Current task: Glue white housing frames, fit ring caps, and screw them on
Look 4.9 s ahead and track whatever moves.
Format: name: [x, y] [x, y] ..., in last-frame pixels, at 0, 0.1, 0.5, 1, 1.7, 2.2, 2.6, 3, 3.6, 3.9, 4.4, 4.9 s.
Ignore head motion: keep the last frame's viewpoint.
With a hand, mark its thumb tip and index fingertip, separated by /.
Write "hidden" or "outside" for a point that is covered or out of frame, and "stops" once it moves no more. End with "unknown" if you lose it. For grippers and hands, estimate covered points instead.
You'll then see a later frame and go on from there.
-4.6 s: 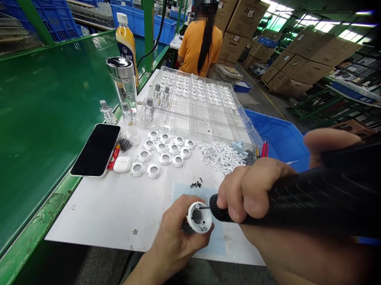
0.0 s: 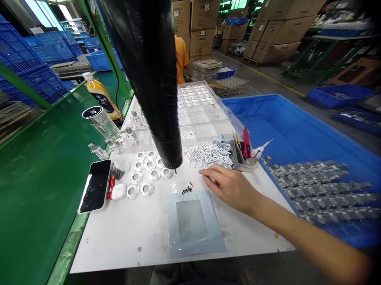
white housing frame: hidden hidden [165, 224] [158, 231] [157, 217] [168, 215] [171, 215] [172, 216] [171, 216] [172, 216] [186, 219] [189, 235]
small white plastic clip: hidden hidden hidden hidden hidden hidden [186, 218] [180, 226] hidden hidden hidden hidden
right hand: [208, 176]/[202, 173] [194, 169]/[192, 169] [192, 167]/[194, 169] [193, 169]/[191, 167] [200, 179]/[200, 181] [191, 168]/[190, 171] [192, 216]/[187, 211] [189, 228]/[178, 226] [182, 221]/[183, 207] [179, 221]/[181, 210] [188, 221]/[184, 198] [191, 243]/[186, 206]

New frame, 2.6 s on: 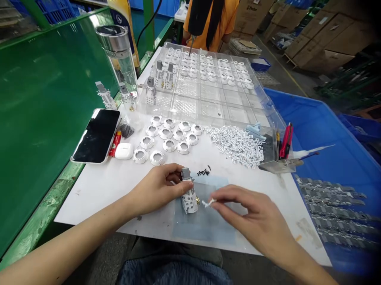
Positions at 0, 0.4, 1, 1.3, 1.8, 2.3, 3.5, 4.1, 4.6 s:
white housing frame: [189, 195] [190, 196] [189, 196] [189, 196] [216, 206] [212, 224] [208, 203] stops
small white plastic clip: [207, 203] [199, 211] hidden hidden hidden hidden hidden hidden hidden
white glue bottle: [299, 154] [299, 154] [299, 154] [299, 154] [299, 154] [299, 154] [354, 208] [271, 203] [270, 202]
left hand: [196, 183]/[190, 182] [196, 183]/[191, 181] [196, 184]/[192, 181] [197, 185]/[193, 182] [202, 216]/[232, 182] [198, 230]/[228, 210] [218, 217]/[212, 201] [219, 218]/[209, 204] [220, 224]/[211, 205]
right hand: [216, 203]/[212, 196] [208, 215]/[199, 210] [197, 204]/[200, 190] [195, 203]/[198, 192] [214, 209]/[208, 181] [217, 235]/[209, 190] [361, 224]/[280, 193] [270, 210]/[238, 198] [266, 205]/[238, 199]

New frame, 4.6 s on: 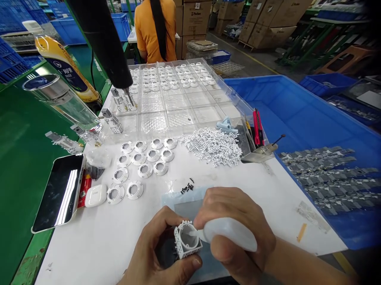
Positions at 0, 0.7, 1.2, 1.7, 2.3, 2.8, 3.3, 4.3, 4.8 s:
white glue bottle: [229, 234] [229, 234] [231, 232] [238, 228] [248, 224] [248, 223] [248, 224] [364, 132] [273, 133]

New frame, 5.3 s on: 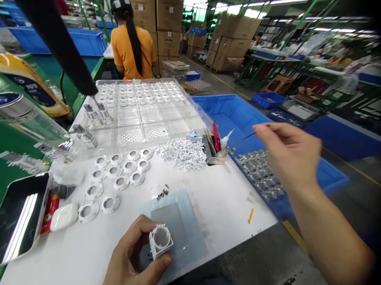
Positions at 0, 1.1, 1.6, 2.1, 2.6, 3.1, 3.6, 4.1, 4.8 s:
white housing frame: [160, 241] [160, 241] [161, 243] [160, 241] [160, 252] [160, 246] [160, 246] [160, 263] [156, 262]
thin metal pick: [248, 136] [174, 212] [208, 168] [224, 147] stops
white ring cap: [110, 203] [110, 203] [110, 203] [110, 203] [108, 202] [191, 197] [190, 214] [175, 231] [169, 254]
left hand: [169, 249]/[162, 240] [170, 254]/[162, 242] [169, 251]/[164, 243] [169, 262]/[160, 240] [171, 277]/[161, 247] [169, 267]/[161, 243] [170, 262]/[164, 244] [158, 256]/[174, 243] [163, 274]/[176, 272]
right hand: [256, 129]/[254, 129] [193, 210]/[186, 205] unknown

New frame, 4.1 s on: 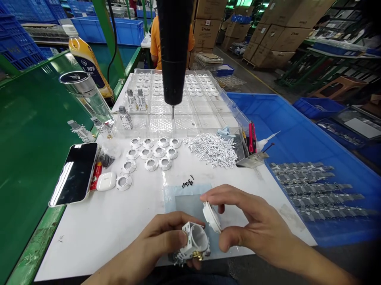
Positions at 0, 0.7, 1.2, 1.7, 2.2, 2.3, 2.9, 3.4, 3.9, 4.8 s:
black electric screwdriver: [174, 48] [174, 48] [174, 48] [174, 48] [178, 8] [173, 17] [226, 119] [246, 113] [256, 119] [280, 133]
white housing frame: [192, 241] [191, 239] [187, 241] [172, 203] [178, 208] [176, 212] [176, 215] [163, 209] [167, 215] [159, 203]
white ring cap: [212, 217] [204, 236] [200, 239] [174, 199] [181, 205] [178, 210] [179, 213] [164, 207] [170, 214] [160, 200]
small black screw: hidden hidden hidden hidden hidden hidden hidden hidden [146, 210] [164, 207]
left hand: [192, 235]/[204, 229] [201, 251]/[208, 254] [196, 252]/[207, 249] [174, 215]/[181, 190] [184, 239]/[182, 180] [185, 235]/[184, 187] [186, 237]/[186, 195] [179, 206]/[172, 202] [178, 209]/[173, 206] [180, 200]/[177, 199]
right hand: [219, 248]/[208, 202] [212, 275]/[197, 223] [207, 278]/[190, 227] [202, 192]/[190, 180] outside unknown

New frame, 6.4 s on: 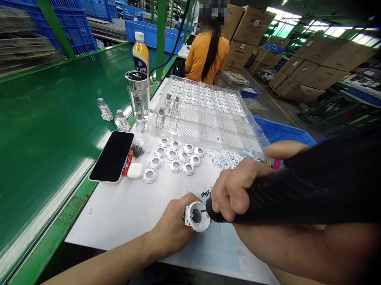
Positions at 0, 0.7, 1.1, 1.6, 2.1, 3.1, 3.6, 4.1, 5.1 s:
black electric screwdriver: hidden [355, 188] [343, 190] [334, 191] hidden hidden hidden hidden [315, 160]
white housing frame: [195, 217] [192, 211] [191, 212] [192, 214] [200, 220] [201, 222] [199, 220] [187, 200] [190, 206]
white ring cap: [199, 216] [192, 209] [192, 211] [194, 214] [203, 220] [204, 221] [202, 220] [190, 195] [193, 204]
left hand: [202, 221]/[202, 214] [212, 218]/[204, 211] [211, 219]/[204, 212] [211, 220]/[204, 211] [217, 236]/[208, 226] [216, 237]/[206, 227] [214, 240]/[203, 224] [206, 209]/[196, 200] [198, 206]/[200, 200]

